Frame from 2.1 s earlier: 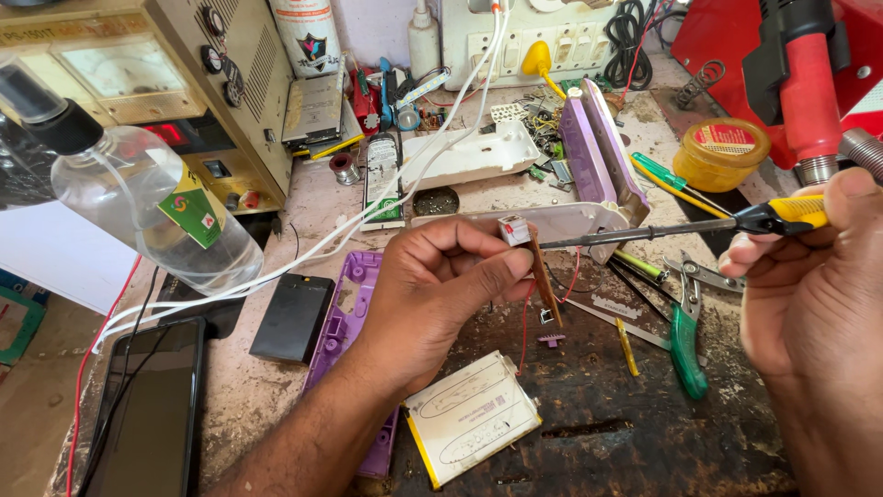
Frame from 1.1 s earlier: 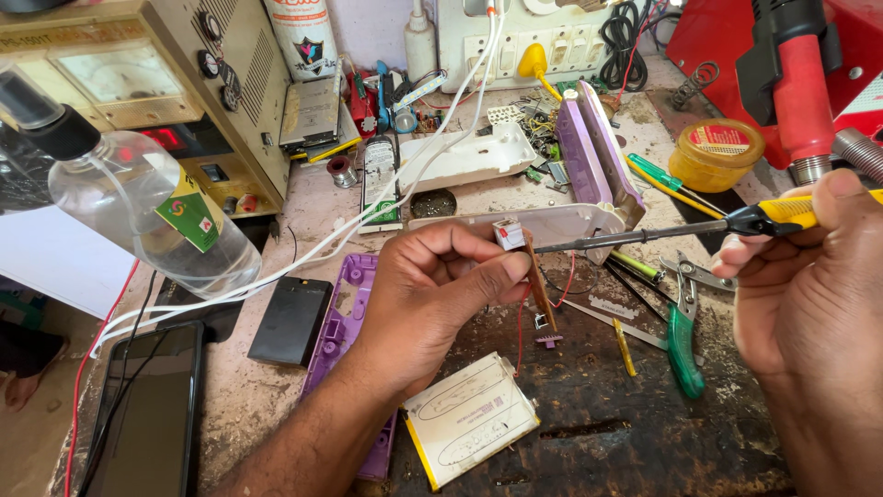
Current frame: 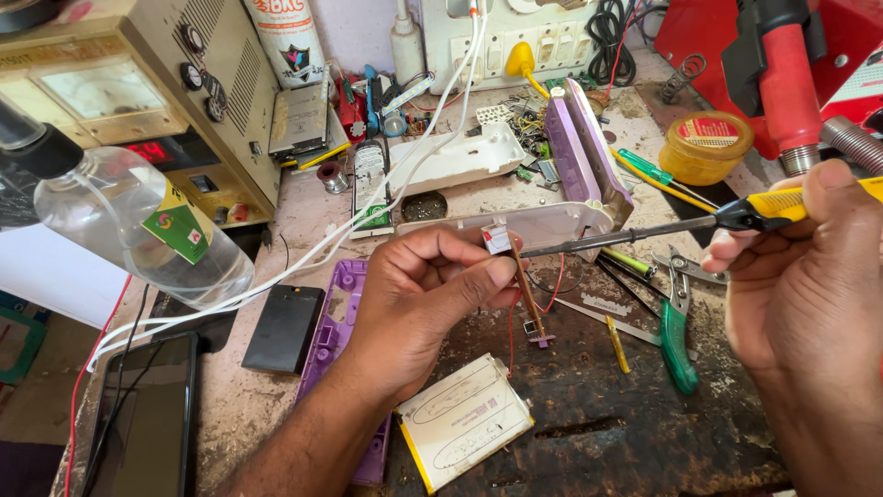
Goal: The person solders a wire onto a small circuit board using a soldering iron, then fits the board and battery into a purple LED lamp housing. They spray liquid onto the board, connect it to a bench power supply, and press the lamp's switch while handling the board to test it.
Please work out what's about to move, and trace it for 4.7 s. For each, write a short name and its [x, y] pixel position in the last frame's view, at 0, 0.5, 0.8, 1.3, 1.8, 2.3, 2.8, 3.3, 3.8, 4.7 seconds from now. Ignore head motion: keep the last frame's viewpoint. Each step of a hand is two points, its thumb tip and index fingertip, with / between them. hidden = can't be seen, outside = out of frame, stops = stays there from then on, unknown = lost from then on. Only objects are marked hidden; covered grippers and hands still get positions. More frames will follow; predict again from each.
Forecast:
yellow soldering iron: [763, 211] [765, 208] [767, 208] [773, 206] [774, 204] [816, 191] outside outside [752, 70] [752, 70]
small circuit board with wires: [526, 284] [525, 280] [526, 282] [530, 280] [532, 280] [533, 279] [544, 270] [549, 261] [544, 261] [557, 293]
left hand: [497, 269]/[492, 271] [498, 264]/[493, 265] [500, 265]/[494, 266] [502, 264]/[499, 266] [504, 264]/[500, 264] [506, 263]/[503, 262] [518, 257]/[516, 252] [515, 245]/[522, 242] [516, 235]/[524, 235] [534, 272]/[541, 266]
right hand: [835, 180]/[774, 222] [837, 178]/[777, 218] [842, 177]/[779, 219] [847, 176]/[783, 215] [847, 175]/[786, 216] outside/[832, 227] outside outside/[827, 12] [648, 188]/[731, 85] [549, 350]/[577, 230]

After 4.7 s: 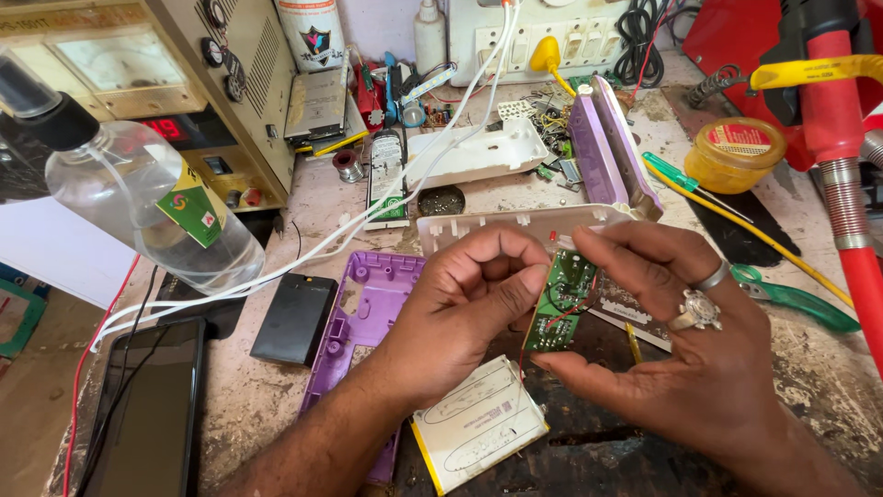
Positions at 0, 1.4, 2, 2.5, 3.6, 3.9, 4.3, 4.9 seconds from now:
yellow soldering iron: [775, 75] [775, 75] [775, 75] [775, 75] [775, 75] [775, 75] [775, 75] [793, 80]
small circuit board with wires: [560, 304] [582, 291] [535, 326] hidden [478, 312] stops
left hand: [537, 280]/[545, 275] [504, 304]/[531, 270] [549, 289]/[572, 278] [556, 317]/[561, 295] [514, 396]/[542, 403] [509, 406]/[528, 409] [528, 402]/[529, 395] [525, 405]/[529, 404]
right hand: [549, 363]/[587, 239] [568, 349]/[567, 236] [535, 383]/[547, 254] [583, 310]/[598, 297] [746, 311]/[763, 287] [778, 218]/[862, 175] [812, 166]/[851, 135] [799, 80]/[807, 89]

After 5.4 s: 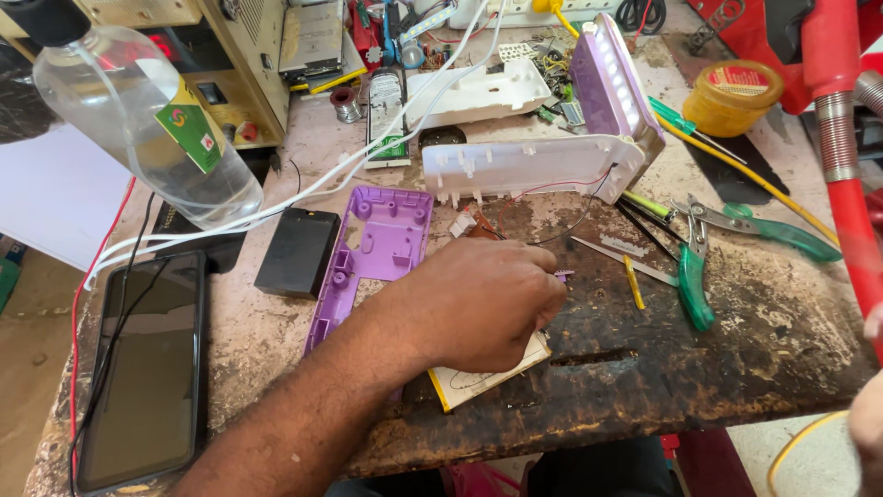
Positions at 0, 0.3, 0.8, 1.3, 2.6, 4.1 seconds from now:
yellow soldering iron: [783, 220] [777, 367] [762, 354] [758, 343] [757, 332] [760, 332]
left hand: [522, 323]/[528, 320] [524, 325]/[525, 321] [520, 325]/[527, 323] [510, 330]/[525, 324] [533, 330]/[544, 323] [543, 324]/[547, 326]
right hand: [875, 327]/[830, 329] [828, 376]/[795, 378] [813, 359]/[785, 363] [817, 343]/[786, 349] [811, 317]/[779, 331] [818, 319]/[783, 333]

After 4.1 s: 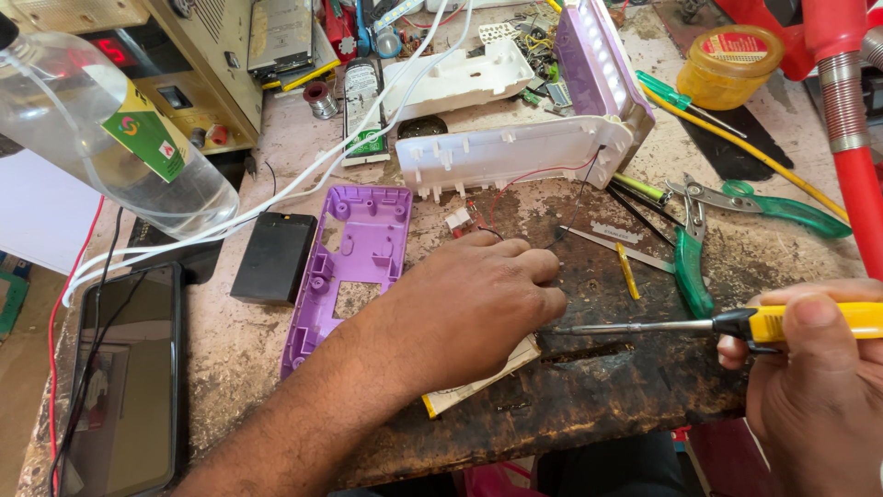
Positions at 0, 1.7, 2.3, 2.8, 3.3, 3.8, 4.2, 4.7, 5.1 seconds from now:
yellow soldering iron: [755, 324] [811, 340] [848, 120] outside outside outside stops
small circuit board with wires: [469, 228] [469, 228] hidden hidden hidden [485, 254] [515, 201] [582, 186] [569, 205]
flat white battery with yellow edge: [480, 380] [480, 380] [480, 380] [480, 380] [480, 380] [480, 380] [523, 321] [560, 270] [541, 328]
left hand: [529, 319]/[534, 320] [531, 322]/[533, 320] [526, 321]/[531, 318] [523, 325]/[534, 303] [554, 227]/[512, 270] [496, 199]/[473, 210] [565, 361]/[508, 272] [574, 313]/[541, 198] [588, 308]/[549, 265]
right hand: [821, 302]/[784, 318] [872, 330]/[819, 345] unknown

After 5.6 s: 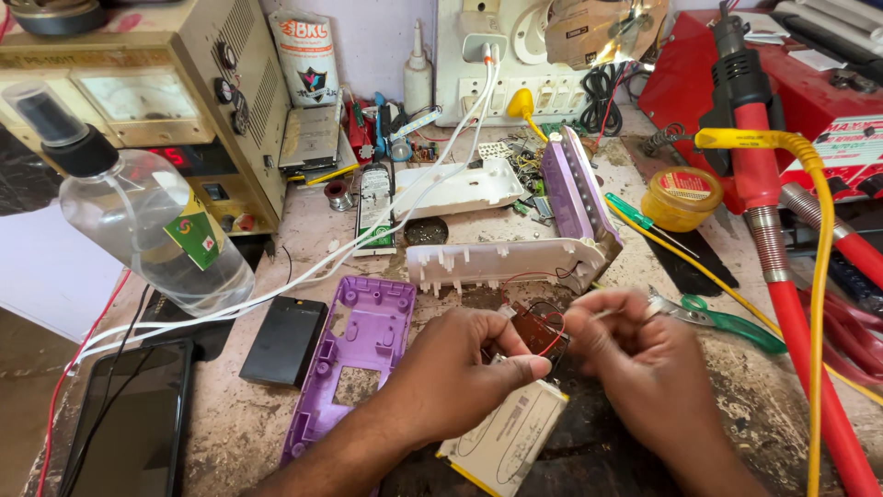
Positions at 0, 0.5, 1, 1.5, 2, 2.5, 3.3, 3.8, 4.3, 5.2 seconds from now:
small circuit board with wires: [538, 333] [532, 360] stops
flat white battery with yellow edge: [506, 435] [501, 455] stops
purple and white folding LED lamp: [579, 213] [580, 211] [568, 211] [559, 209] [564, 201] [550, 207] [562, 219] [562, 209] [545, 210] [544, 217]
left hand: [544, 372]/[519, 374] [481, 286]/[468, 239] [454, 314]/[475, 285] [449, 319]/[472, 291] [506, 295]/[483, 210] [550, 164]/[463, 109] [536, 179]/[484, 132] [538, 351]/[521, 253] [439, 326]/[470, 299] [527, 383]/[546, 352]
right hand: [582, 313]/[584, 309] [603, 206]/[596, 203] [609, 206]/[605, 174] [604, 207]/[603, 180] [607, 203]/[614, 153] [586, 215]/[608, 172] [594, 203]/[571, 180] [590, 195]/[568, 183] [582, 194]/[556, 194] [619, 391]/[620, 372]

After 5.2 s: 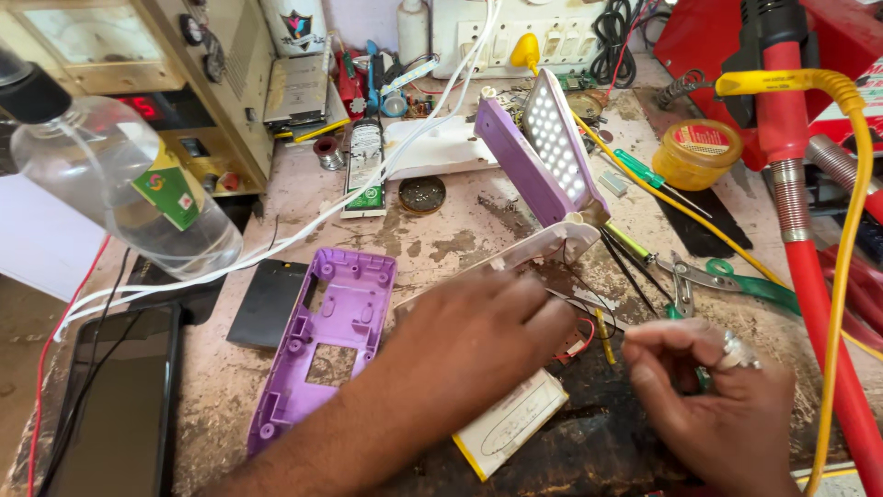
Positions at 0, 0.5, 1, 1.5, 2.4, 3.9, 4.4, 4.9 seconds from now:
small circuit board with wires: [571, 345] [566, 320] [553, 321] [557, 330] [557, 349] [563, 341] [560, 343] [564, 349]
left hand: [526, 345]/[547, 315] [535, 365]/[529, 280] [549, 331]/[539, 265] [567, 347]/[567, 306] [563, 366]/[578, 325] [574, 357]/[567, 324] [569, 364]/[566, 322] [568, 369]/[563, 340]
right hand: [621, 354]/[623, 334] [577, 357]/[591, 324] [598, 355]/[599, 322] [610, 354]/[601, 320] [609, 360]/[607, 332] [611, 359]/[614, 334] [614, 352]/[605, 321] [614, 353]/[609, 333]

